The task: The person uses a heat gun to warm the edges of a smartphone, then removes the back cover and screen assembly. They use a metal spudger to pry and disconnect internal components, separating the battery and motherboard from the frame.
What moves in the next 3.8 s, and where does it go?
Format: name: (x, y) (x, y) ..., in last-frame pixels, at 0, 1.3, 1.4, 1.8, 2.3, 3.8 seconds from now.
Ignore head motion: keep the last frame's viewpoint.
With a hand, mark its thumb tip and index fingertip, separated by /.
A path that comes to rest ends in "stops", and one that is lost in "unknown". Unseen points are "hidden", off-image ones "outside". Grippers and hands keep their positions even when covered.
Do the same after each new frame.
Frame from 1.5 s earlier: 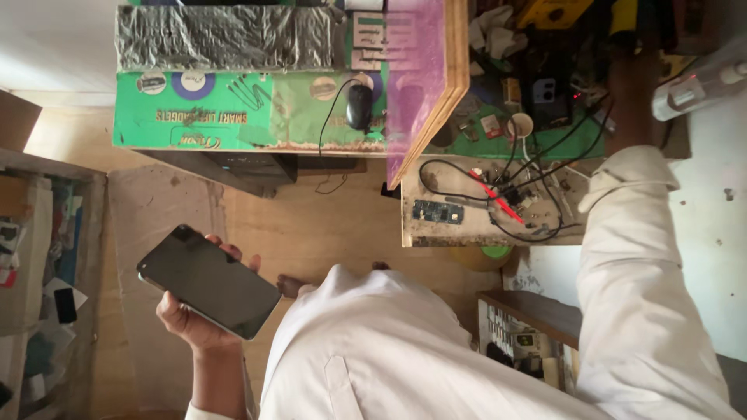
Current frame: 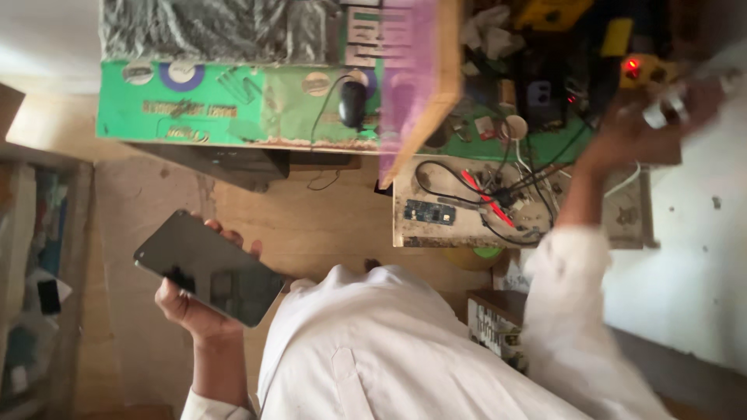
opened smartphone body with mint frame: (208, 270) (42, 273) (15, 285) outside outside outside
black phone screen assembly: (210, 267) (88, 227) (62, 233) outside outside outside
left hand: (168, 284)/(191, 222) (54, 249)/outside (20, 258)/outside outside outside outside
right hand: (669, 76)/outside (143, 263)/(83, 199) (121, 267)/(56, 206) (18, 273)/outside outside outside

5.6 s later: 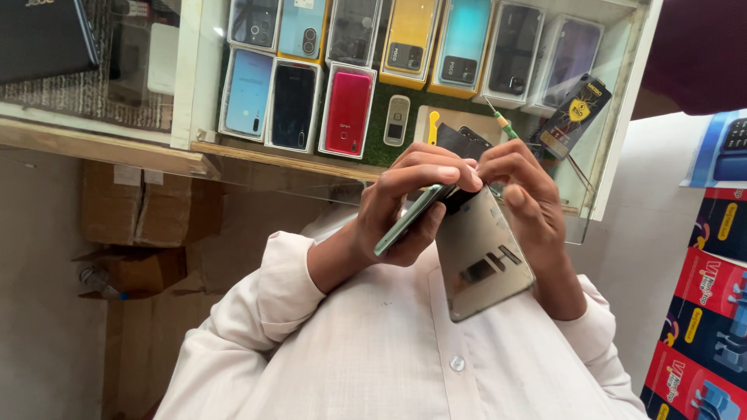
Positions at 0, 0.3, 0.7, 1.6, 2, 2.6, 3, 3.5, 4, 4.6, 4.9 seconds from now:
opened smartphone body with mint frame: (413, 217) (423, 200) (425, 122) (407, 144) (407, 144) (407, 137) (409, 143) (414, 144) (415, 145) stops
black phone screen assembly: (481, 254) (482, 256) (461, 168) (438, 142) (438, 144) (441, 139) (440, 144) (444, 150) stops
left hand: (447, 198)/(450, 171) (452, 196)/(457, 158) (451, 141)/(452, 85) (417, 122)/(444, 126) (418, 124)/(439, 126) (420, 122)/(438, 124) (420, 125)/(437, 128) (428, 126)/(449, 134) (429, 129)/(449, 136) (432, 131)/(451, 141) (435, 131)/(450, 141)
right hand: (501, 189)/(482, 179) (470, 204)/(483, 186) (468, 201)/(471, 181) (464, 176)/(449, 182) (460, 176)/(447, 186) (462, 174)/(448, 182) (454, 177)/(438, 157) (459, 170)/(442, 165) stops

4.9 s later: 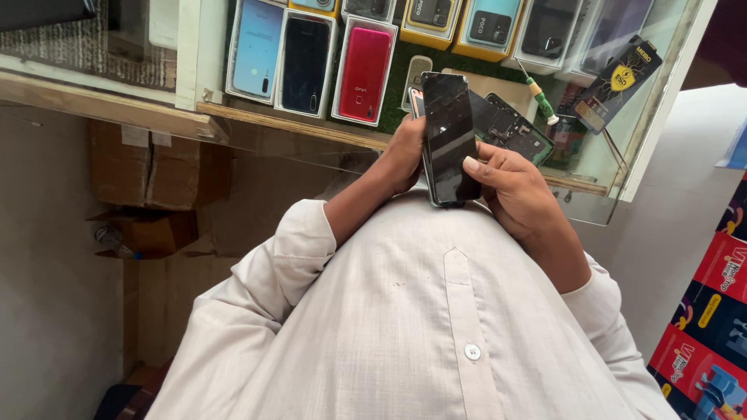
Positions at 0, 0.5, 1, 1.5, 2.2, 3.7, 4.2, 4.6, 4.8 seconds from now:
opened smartphone body with mint frame: (423, 131) (421, 132) (420, 133) (420, 132) (439, 145) (446, 147) (454, 141) (508, 122) (507, 115)
black phone screen assembly: (451, 138) (450, 138) (449, 139) (452, 140) (468, 129) (470, 125) (474, 104) (544, 77) (547, 56)
left hand: (439, 114)/(455, 125) (438, 116)/(454, 128) (435, 114)/(454, 127) (438, 118)/(456, 127) (455, 141)/(430, 102) (464, 135)/(431, 106) (461, 125)/(431, 105) (453, 120)/(458, 57) (450, 98)/(458, 40)
right hand: (468, 159)/(448, 149) (466, 159)/(449, 152) (467, 157)/(447, 154) (470, 161)/(450, 153) (460, 179)/(461, 139) (472, 175)/(456, 135) (487, 165)/(462, 129) (563, 147)/(498, 125) (570, 137)/(505, 117)

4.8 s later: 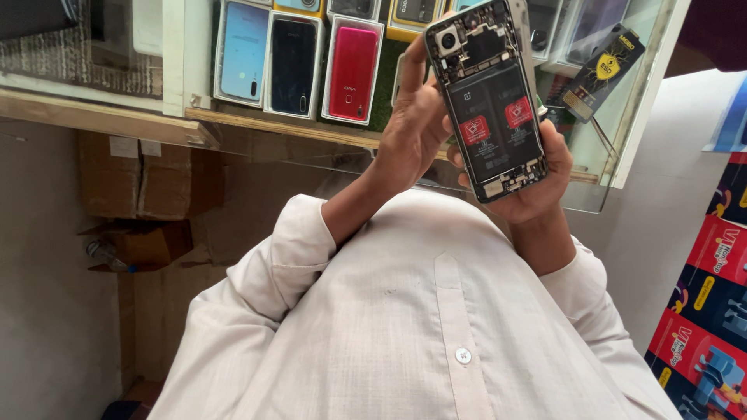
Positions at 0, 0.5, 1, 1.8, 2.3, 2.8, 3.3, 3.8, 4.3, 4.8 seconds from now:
opened smartphone body with mint frame: (487, 103) (466, 96) (457, 93) (433, 80) (435, 72) (439, 82) (414, 80) (432, 100) (415, 104) (430, 91)
black phone screen assembly: (522, 41) (515, 59) (506, 44) (421, 75) (415, 62) (422, 83) (407, 87) (421, 105) (405, 109) (420, 101)
black and yellow screen protector pack: (603, 72) (603, 72) (603, 72) (603, 72) (603, 72) (603, 72) (603, 72) (597, 74) (678, 54) (602, 104)
left hand: (428, 88)/(433, 30) (403, 55)/(472, 24) (403, 57)/(479, 52) (421, 67)/outside (428, 59)/(372, 13) (436, 67)/(400, 50) (400, 56)/(399, 69) (416, 72)/(436, 90) (399, 81)/(406, 91) (417, 74)/(393, 72)
right hand: (550, 121)/(485, 104) (534, 116)/(479, 114) (525, 113)/(474, 108) (423, 128)/(445, 74) (433, 107)/(441, 64) (461, 71)/(456, 75) (580, 132)/(586, 133) (570, 81)/(632, 80) (634, 64)/(645, 66) (483, 129)/(504, 127)

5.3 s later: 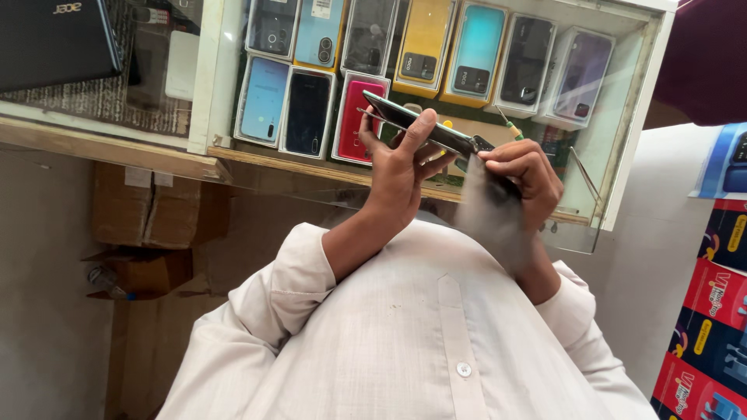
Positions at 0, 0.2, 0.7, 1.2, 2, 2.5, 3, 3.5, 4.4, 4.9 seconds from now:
opened smartphone body with mint frame: (423, 124) (425, 128) (424, 133) (416, 135) (407, 126) (413, 132) (406, 132) (423, 131) (434, 126) (437, 145)
black phone screen assembly: (414, 132) (415, 135) (418, 142) (412, 144) (402, 136) (406, 141) (400, 140) (413, 142) (421, 147) (394, 129)
black and yellow screen protector pack: (496, 216) (515, 223) (560, 198) (516, 210) (593, 213) (513, 237) (481, 206) (574, 264) (527, 279) (651, 225)
left hand: (428, 117)/(382, 106) (438, 128)/(389, 112) (420, 121)/(386, 116) (417, 126)/(378, 118) (397, 113)/(378, 107) (411, 124)/(376, 111) (393, 121)/(363, 103) (397, 113)/(413, 124) (404, 117)/(422, 95) (402, 146)/(451, 107)
right hand: (478, 161)/(494, 168) (483, 151)/(504, 161) (488, 160)/(495, 156) (473, 166)/(478, 161) (500, 181)/(512, 179) (476, 168)/(481, 164) (482, 193)/(488, 179) (497, 173)/(510, 177) (490, 190)/(505, 178) (549, 209)/(573, 195)

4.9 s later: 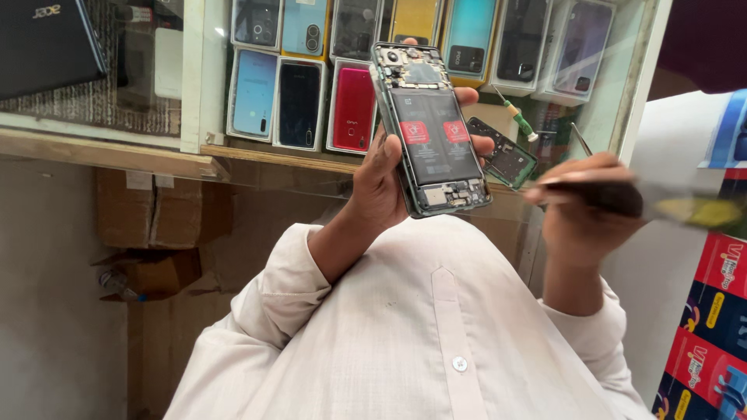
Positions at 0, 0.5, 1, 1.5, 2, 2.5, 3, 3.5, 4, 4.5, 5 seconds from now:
opened smartphone body with mint frame: (430, 131) (421, 133) (436, 99) (445, 98) (445, 106) (441, 117) (433, 123) (432, 120) (434, 123) (442, 117) (452, 95)
black phone screen assembly: (383, 117) (389, 107) (396, 98) (403, 88) (405, 97) (402, 103) (393, 117) (392, 123) (395, 127) (409, 128) (438, 129)
black and yellow screen protector pack: (659, 204) (574, 82) stops
left hand: (391, 135)/(443, 90) (374, 133)/(445, 93) (391, 92)/(459, 61) (406, 108)/(462, 38) (423, 122)/(429, 7) (407, 132)/(455, 48) (407, 143)/(463, 78) (405, 138)/(457, 73) (420, 145)/(457, 77) (429, 129)/(457, 83) (445, 91)/(423, 75)
right hand: (551, 192)/(576, 175) (557, 159)/(601, 142) (567, 128)/(576, 120) (542, 169)/(526, 159) (504, 184)/(504, 171) (501, 190)/(497, 186) (494, 195)/(490, 189) (492, 190)/(492, 177) (492, 190)/(488, 178) (500, 177)/(497, 170) (529, 144)/(516, 138)

